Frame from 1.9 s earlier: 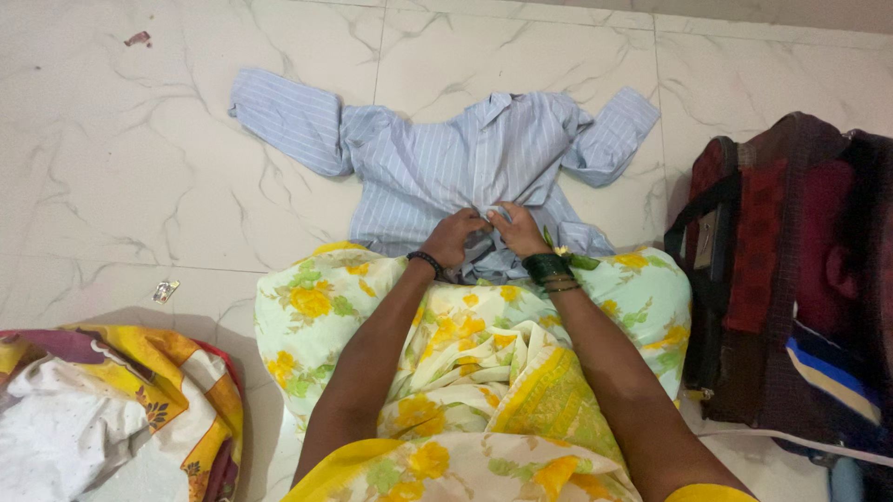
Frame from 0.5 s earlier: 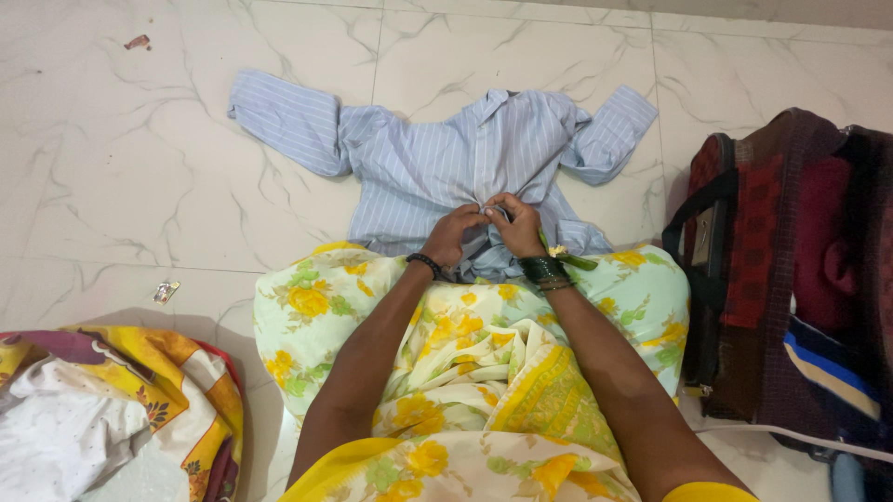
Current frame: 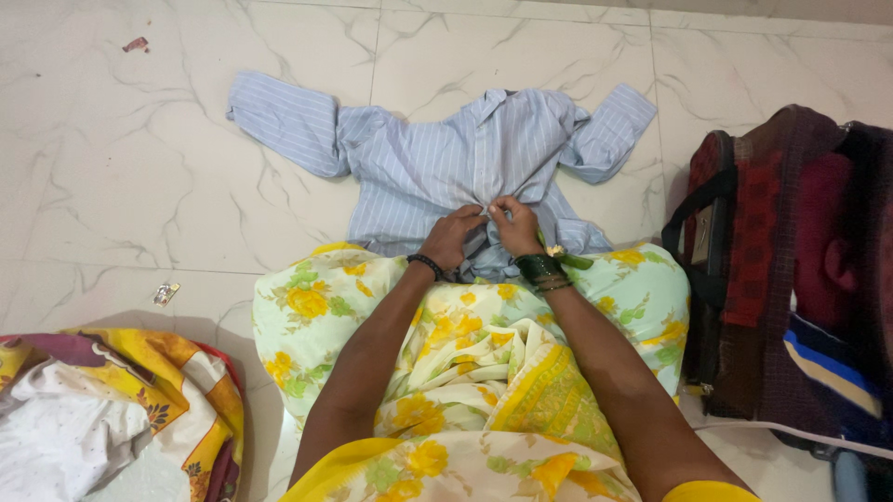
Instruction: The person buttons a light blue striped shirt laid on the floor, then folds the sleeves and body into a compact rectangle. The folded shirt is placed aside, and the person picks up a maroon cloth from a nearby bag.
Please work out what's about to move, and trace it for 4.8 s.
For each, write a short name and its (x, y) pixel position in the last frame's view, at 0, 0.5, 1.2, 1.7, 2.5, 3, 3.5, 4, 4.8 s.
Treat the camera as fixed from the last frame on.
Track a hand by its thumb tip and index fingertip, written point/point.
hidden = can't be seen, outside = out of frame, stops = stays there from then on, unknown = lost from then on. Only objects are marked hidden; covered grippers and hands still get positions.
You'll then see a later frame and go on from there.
light blue striped shirt: (467, 176) (466, 175) (466, 176) (467, 176) (475, 193) (469, 198) (469, 205) (473, 215) (473, 204)
left hand: (462, 243)/(484, 218) (466, 242)/(484, 220) (461, 242)/(483, 220) (460, 241)/(480, 224) (428, 222)/(456, 196) (466, 266)/(481, 261) (419, 191)/(441, 177) (427, 202)/(435, 203) (449, 234)/(454, 230)
right hand: (492, 207)/(494, 207) (490, 207)/(490, 207) (490, 209)/(490, 209) (515, 194)/(512, 195) (534, 251)/(534, 245) (514, 209)/(513, 199) (526, 146)/(522, 139) (539, 200)/(530, 180) (483, 144)/(488, 116)

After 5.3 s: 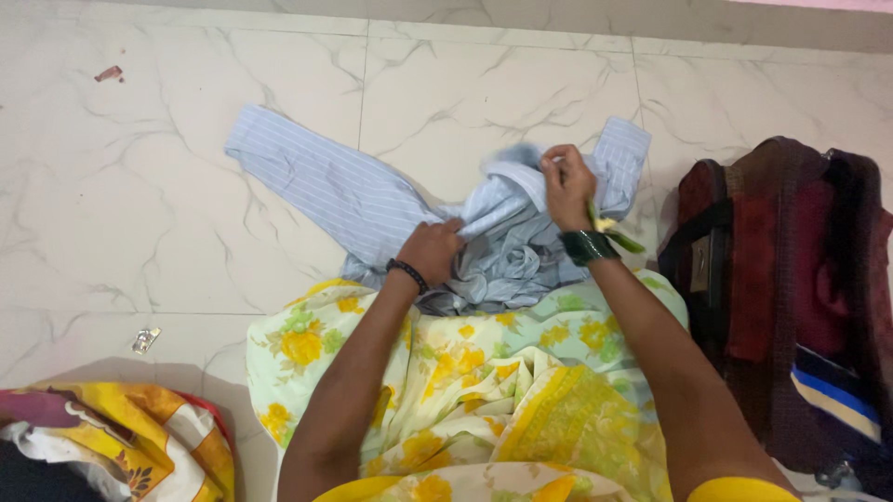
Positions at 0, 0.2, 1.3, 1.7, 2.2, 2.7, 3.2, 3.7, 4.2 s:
light blue striped shirt: (477, 234) (478, 237) (473, 192) (476, 197) (478, 198) (484, 207) (485, 204) (487, 203) (485, 194)
left hand: (449, 259)/(453, 254) (439, 257)/(441, 252) (418, 232)/(442, 201) (419, 258)/(426, 254) (426, 263)/(442, 249) (407, 248)/(418, 241) (371, 205)/(401, 185) (386, 198)/(412, 182) (353, 167)/(376, 136)
right hand: (537, 170)/(538, 168) (538, 224)/(545, 225) (530, 180)/(529, 150) (543, 251)/(532, 219) (528, 234)/(535, 216) (539, 278)/(542, 273) (517, 210)/(524, 189) (501, 169)/(516, 140) (356, 209)/(354, 186)

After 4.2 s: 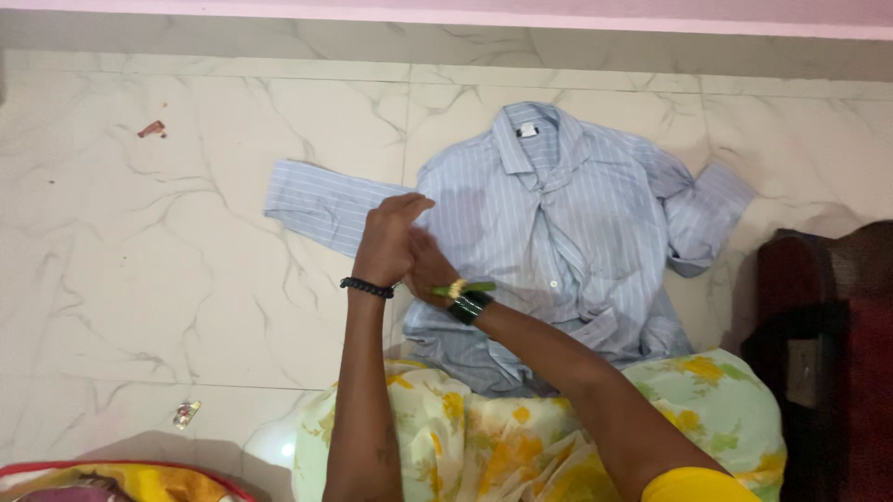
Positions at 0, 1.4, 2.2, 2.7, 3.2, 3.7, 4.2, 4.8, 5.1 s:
light blue striped shirt: (539, 248) (500, 246) (507, 248) (506, 231) (515, 227) (513, 230) (521, 225) (528, 239) (524, 232)
left hand: (402, 237)/(428, 204) (419, 241)/(458, 208) (424, 251)/(463, 220) (432, 254)/(467, 224) (443, 254)/(468, 231) (469, 290)/(492, 272) (520, 341)/(554, 328) (505, 362)/(528, 339) (524, 382)/(534, 351)
right hand: (398, 266)/(396, 241) (467, 228)/(472, 206) (664, 158)/(693, 122) (491, 183)/(503, 146) (449, 250)/(452, 213) (553, 283)/(564, 241) (560, 304)/(546, 277) (556, 336)/(542, 298) (554, 345)/(544, 313)

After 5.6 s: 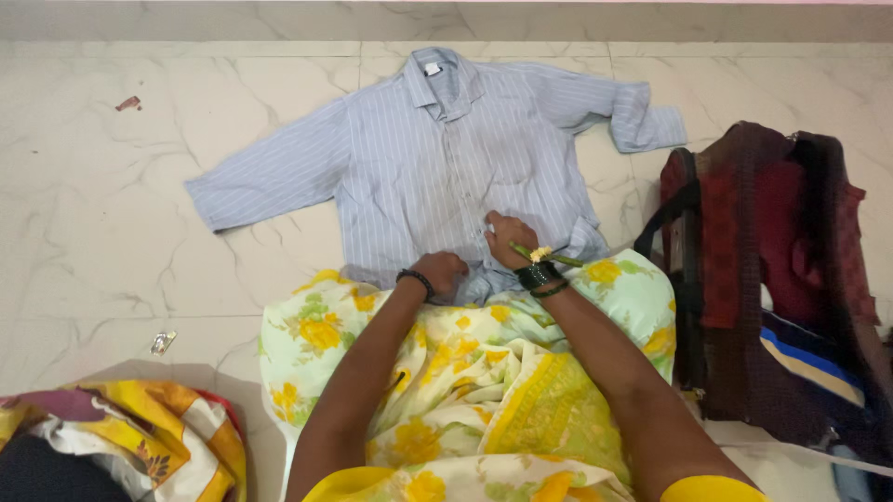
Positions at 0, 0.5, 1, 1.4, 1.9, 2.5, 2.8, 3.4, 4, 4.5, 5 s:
left hand: (449, 286)/(465, 275) (443, 236)/(459, 234) (441, 244)/(457, 241) (444, 243)/(460, 240) (444, 242)/(462, 239) (445, 242)/(462, 238) (445, 242)/(463, 239) (441, 240)/(451, 242) stops
right hand: (486, 233)/(489, 220) (462, 215)/(470, 200) (480, 202)/(481, 196) (470, 202)/(478, 196) (471, 195)/(474, 193) (467, 194)/(468, 192) (468, 194)/(468, 193) (463, 203)/(469, 196) (466, 210)/(467, 204) stops

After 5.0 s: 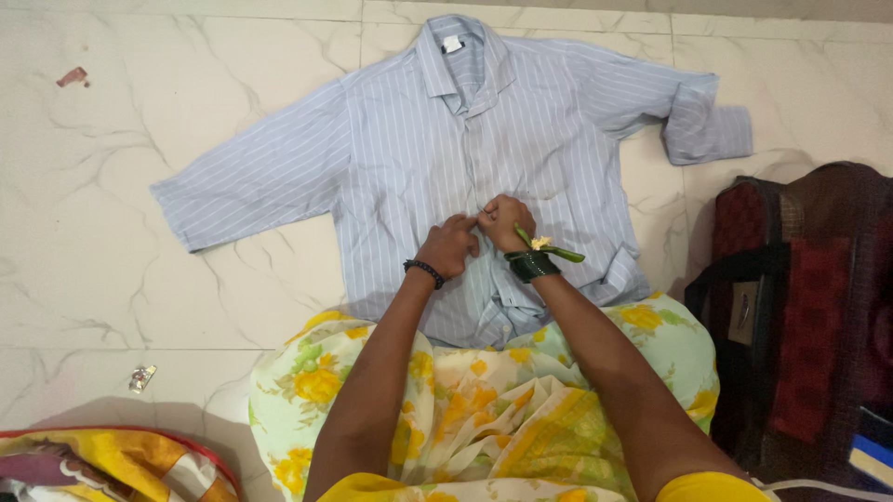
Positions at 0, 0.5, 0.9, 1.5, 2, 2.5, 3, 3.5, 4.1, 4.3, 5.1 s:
left hand: (461, 256)/(471, 258) (460, 256)/(471, 257) (464, 260)/(474, 260) (460, 259)/(475, 259) (459, 259)/(475, 259) (457, 259)/(475, 258) (457, 262)/(472, 262) (459, 258)/(472, 259) (459, 259)/(471, 259) (458, 252)/(469, 249) (467, 265)/(491, 252)
right hand: (480, 216)/(489, 213) (481, 219)/(490, 215) (491, 210)/(492, 207) (494, 209)/(495, 207) (492, 209)/(491, 207) (490, 215)/(493, 209) (489, 219)/(492, 214) (488, 214)/(491, 210) (495, 212)/(488, 201) (495, 220)/(481, 190) (486, 213)/(495, 189)

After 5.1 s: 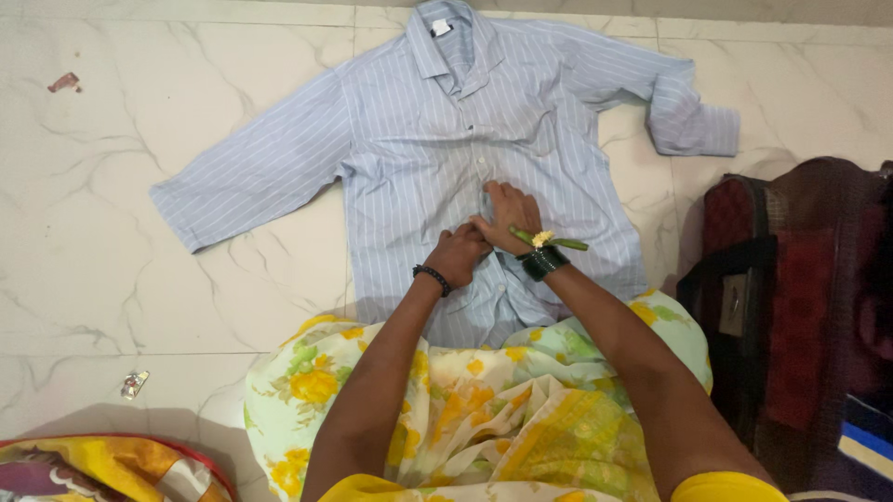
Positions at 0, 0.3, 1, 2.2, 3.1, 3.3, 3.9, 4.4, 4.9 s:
left hand: (464, 267)/(488, 254) (465, 268)/(492, 255) (463, 262)/(487, 252) (457, 259)/(487, 236) (455, 255)/(486, 236) (456, 255)/(484, 237) (452, 257)/(477, 246) (451, 253)/(476, 244) (457, 258)/(472, 258)
right hand: (482, 215)/(491, 191) (513, 200)/(510, 189) (493, 203)/(503, 197) (490, 207)/(495, 196) (487, 212)/(490, 211) (485, 214)/(490, 214) (488, 207)/(489, 210) (485, 214)/(487, 210) (487, 215)/(489, 212)

